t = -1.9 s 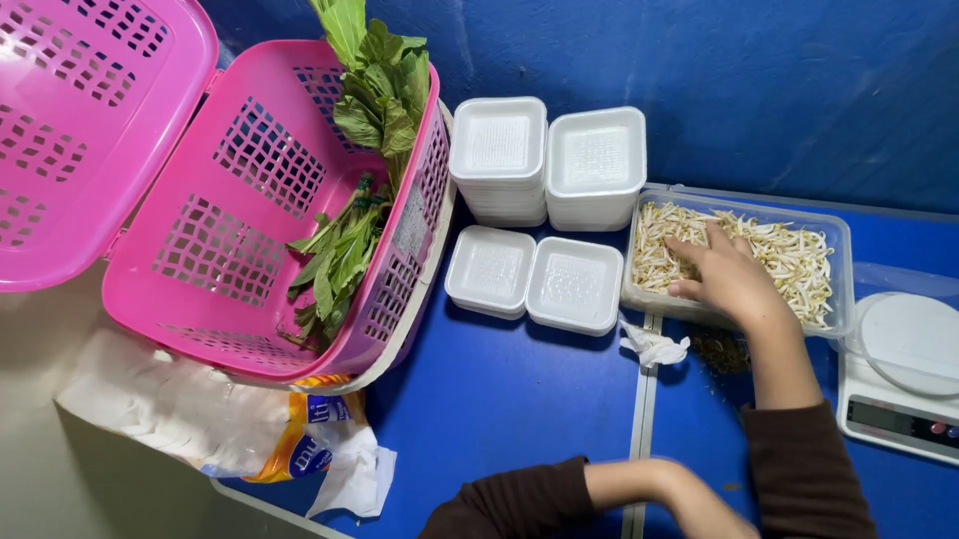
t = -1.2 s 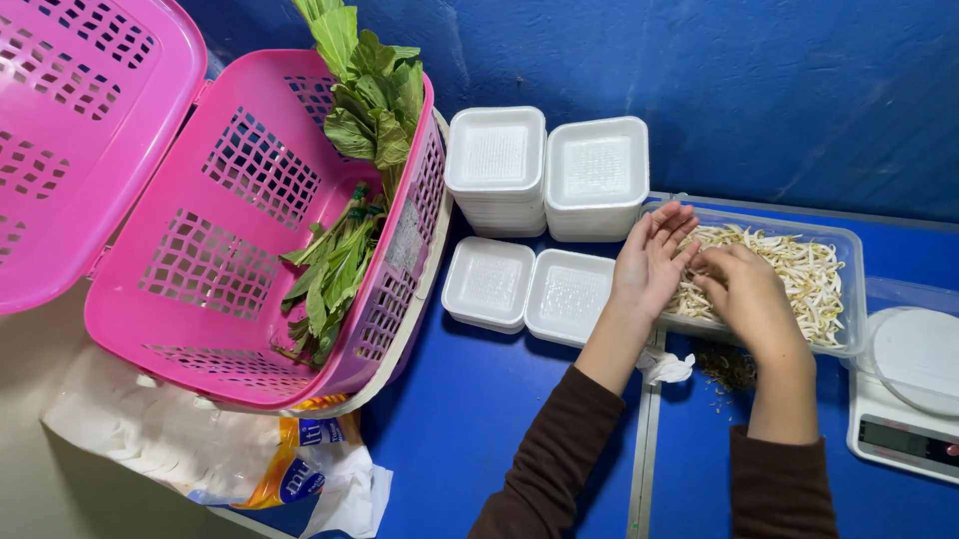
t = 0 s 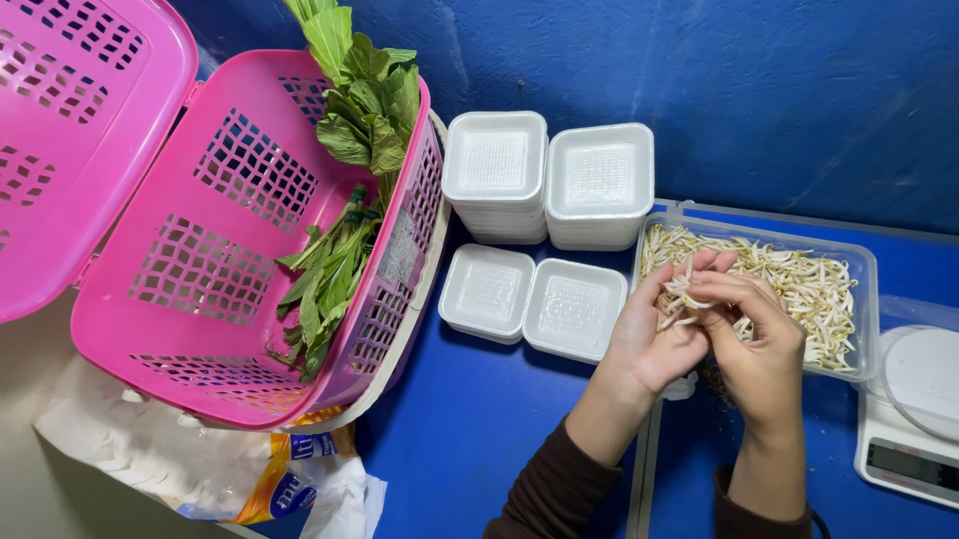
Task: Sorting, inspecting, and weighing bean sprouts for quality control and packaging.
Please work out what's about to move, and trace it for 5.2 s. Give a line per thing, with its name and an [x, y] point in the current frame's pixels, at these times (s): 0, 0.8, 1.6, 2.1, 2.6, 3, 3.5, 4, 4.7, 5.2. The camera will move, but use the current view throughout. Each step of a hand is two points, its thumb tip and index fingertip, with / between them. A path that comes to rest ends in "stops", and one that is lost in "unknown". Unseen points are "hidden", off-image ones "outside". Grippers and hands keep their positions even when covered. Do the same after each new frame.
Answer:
handful of bean sprouts: [680, 301] [702, 308] [728, 320] [729, 327] [734, 332] [738, 336] [731, 346] [720, 342] [711, 338] [728, 356]
left hand: [678, 265]/[711, 253] [702, 274]/[738, 265] [725, 283]/[763, 281] [727, 287]/[769, 290] [731, 290]/[771, 294] [736, 295]/[779, 304] [741, 308]/[772, 316] [732, 305]/[773, 323] [728, 299]/[780, 316] [747, 319]/[786, 338]
right hand: [697, 301]/[692, 291] [736, 303]/[746, 282] [781, 308]/[778, 294] [784, 299]/[794, 304] [794, 307]/[804, 291] [791, 324]/[791, 292] [788, 335]/[758, 309] [791, 312]/[795, 309] [808, 390]/[804, 391] [822, 330]/[822, 324]

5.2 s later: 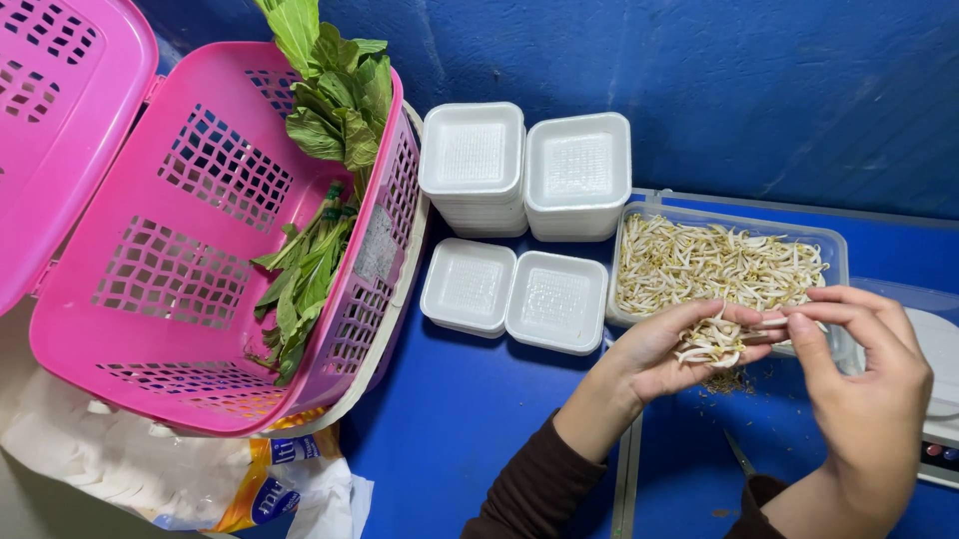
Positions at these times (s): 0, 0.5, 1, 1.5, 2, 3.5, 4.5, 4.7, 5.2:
handful of bean sprouts: [710, 341] [716, 337] [700, 343] [706, 330] [705, 331] [701, 319] [685, 329] [688, 330] [714, 339]
left hand: [728, 304]/[766, 321] [723, 295]/[772, 309] [724, 291]/[759, 298] [714, 288]/[753, 302] [712, 291]/[759, 295] [677, 268]/[739, 267] [684, 282]/[736, 272] [686, 281]/[738, 273] [704, 285]/[772, 300]
right hand: [800, 313]/[800, 307] [838, 322]/[848, 301] [703, 321]/[708, 307] [810, 283]/[817, 282] [790, 288]/[793, 287] [831, 299]/[826, 288] [679, 322]/[685, 315] [689, 316]/[692, 311] [793, 277]/[802, 283]

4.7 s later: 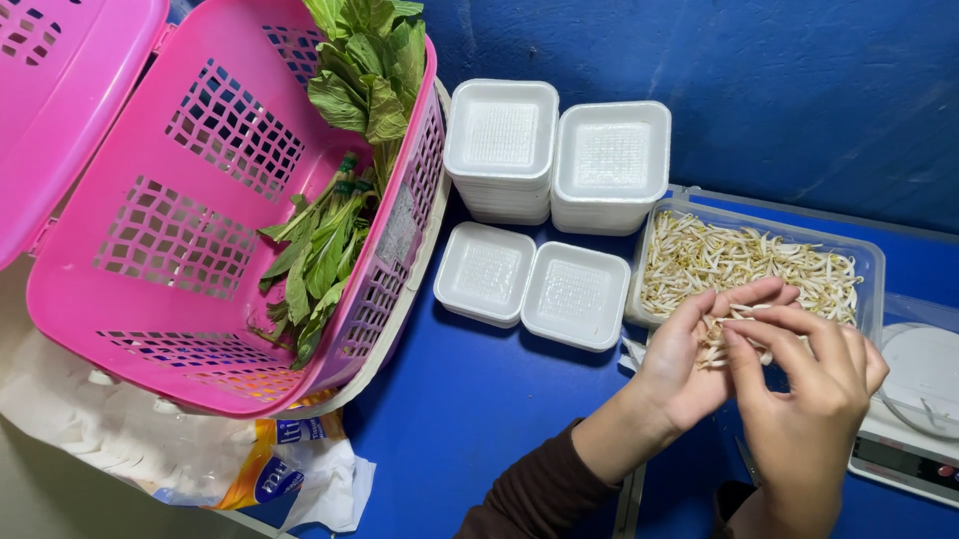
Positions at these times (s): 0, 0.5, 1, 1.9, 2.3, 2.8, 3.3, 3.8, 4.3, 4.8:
handful of bean sprouts: [719, 340] [753, 353] [750, 350] hidden hidden hidden [775, 321] [891, 356] outside [946, 378]
left hand: [722, 289]/[778, 285] [744, 296]/[819, 318] [733, 293]/[811, 315] [754, 295]/[771, 302] [772, 314]/[784, 272] [749, 311]/[776, 264] [744, 327]/[795, 253] [735, 344]/[738, 285] [702, 341]/[729, 313] [676, 339]/[705, 318]
right hand: [730, 329]/[735, 324] [842, 295]/[851, 302] [845, 311]/[849, 325] [830, 295]/[792, 287] [734, 277]/[714, 278] [739, 295]/[715, 298] [765, 294]/[731, 307] [886, 296]/[872, 334] outside/[953, 355] outside

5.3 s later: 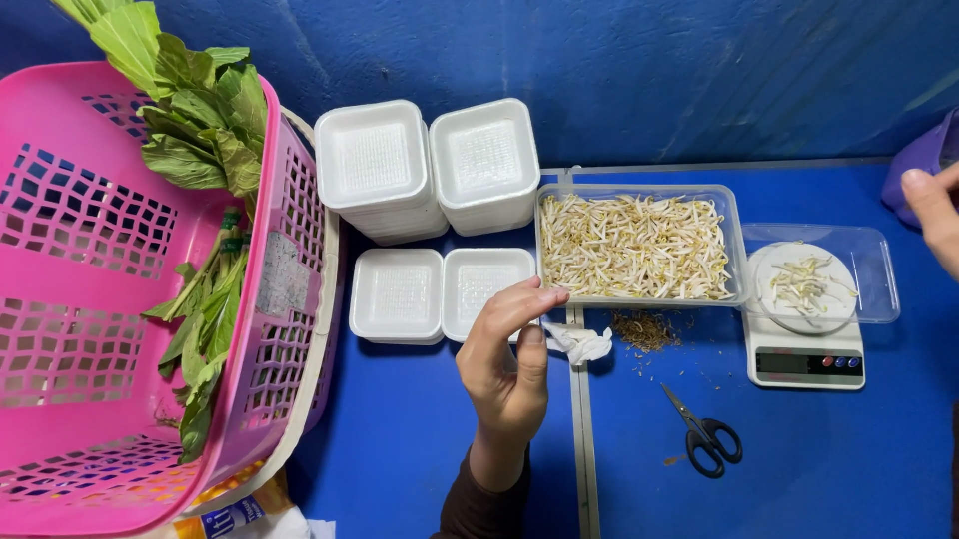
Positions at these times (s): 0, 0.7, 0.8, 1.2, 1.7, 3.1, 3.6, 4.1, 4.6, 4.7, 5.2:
left hand: [531, 326]/[551, 300] [534, 302]/[543, 274] [538, 281]/[541, 256] [580, 315]/[564, 310] [582, 312]/[568, 307] [582, 299]/[565, 305] [586, 296]/[566, 303] [586, 305]/[568, 312] [588, 304]/[564, 320] [587, 305]/[565, 319] [581, 299]/[562, 306]
right hand: [897, 178]/[912, 209] [574, 272]/[562, 244] [561, 259]/[552, 233] [591, 264]/[578, 247] [556, 260]/[545, 224] [582, 289]/[549, 248] [588, 293]/[554, 275] [604, 266]/[576, 246] [702, 265]/[665, 239] [685, 262]/[649, 232] [603, 294]/[567, 266]

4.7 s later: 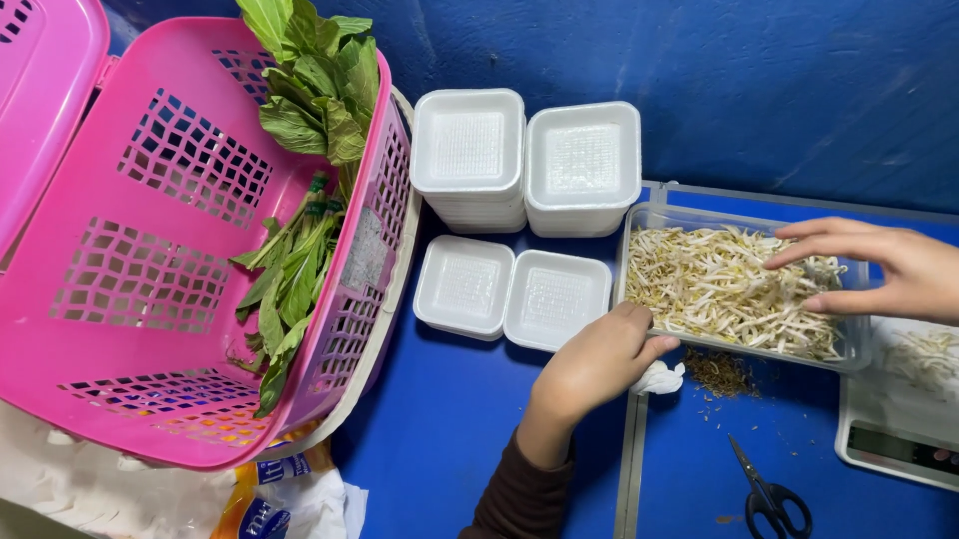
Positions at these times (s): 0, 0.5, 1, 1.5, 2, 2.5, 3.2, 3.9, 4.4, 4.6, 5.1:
left hand: [675, 338]/[644, 347] [670, 331]/[643, 332] [670, 337]/[645, 336] [669, 334]/[643, 337] [666, 336]/[636, 342] [669, 337]/[640, 336] [670, 343]/[643, 338] [665, 320]/[638, 321] [647, 256]/[665, 249] [649, 245]/[665, 231] [671, 267]/[699, 253]
right hand: [794, 311]/[755, 270] [683, 324]/[647, 287] [712, 317]/[656, 295] [730, 282]/[705, 263] [790, 298]/[783, 239] [708, 295]/[738, 240] [725, 302]/[780, 249] [754, 287]/[759, 256] [735, 275]/[744, 242] [726, 285]/[732, 261] [804, 262]/[813, 254]

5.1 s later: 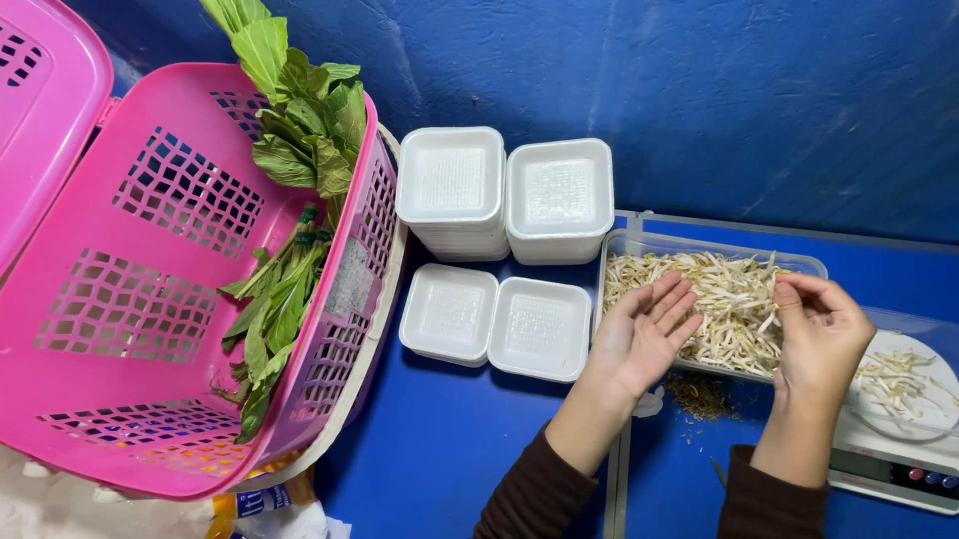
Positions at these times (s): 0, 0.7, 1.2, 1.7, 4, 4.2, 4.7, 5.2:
small handful of bean sprouts: [779, 299] [673, 318] [667, 324] [675, 327] [677, 340] [675, 342] [671, 339] [655, 332]
single white bean sprout: hidden hidden hidden hidden [720, 341] [721, 342] [852, 341] [840, 523]
left hand: [651, 289]/[677, 276] [662, 287]/[698, 277] [670, 288]/[702, 285] [677, 292]/[703, 291] [686, 301]/[723, 302] [685, 300]/[721, 300] [681, 298]/[718, 297] [661, 292]/[693, 289]
right hand: [773, 283]/[781, 274] [687, 302]/[684, 299] [682, 309]/[679, 298] [711, 306]/[708, 299] [840, 362]/[847, 337] [744, 356]/[757, 339] [858, 346]/[860, 349] outside

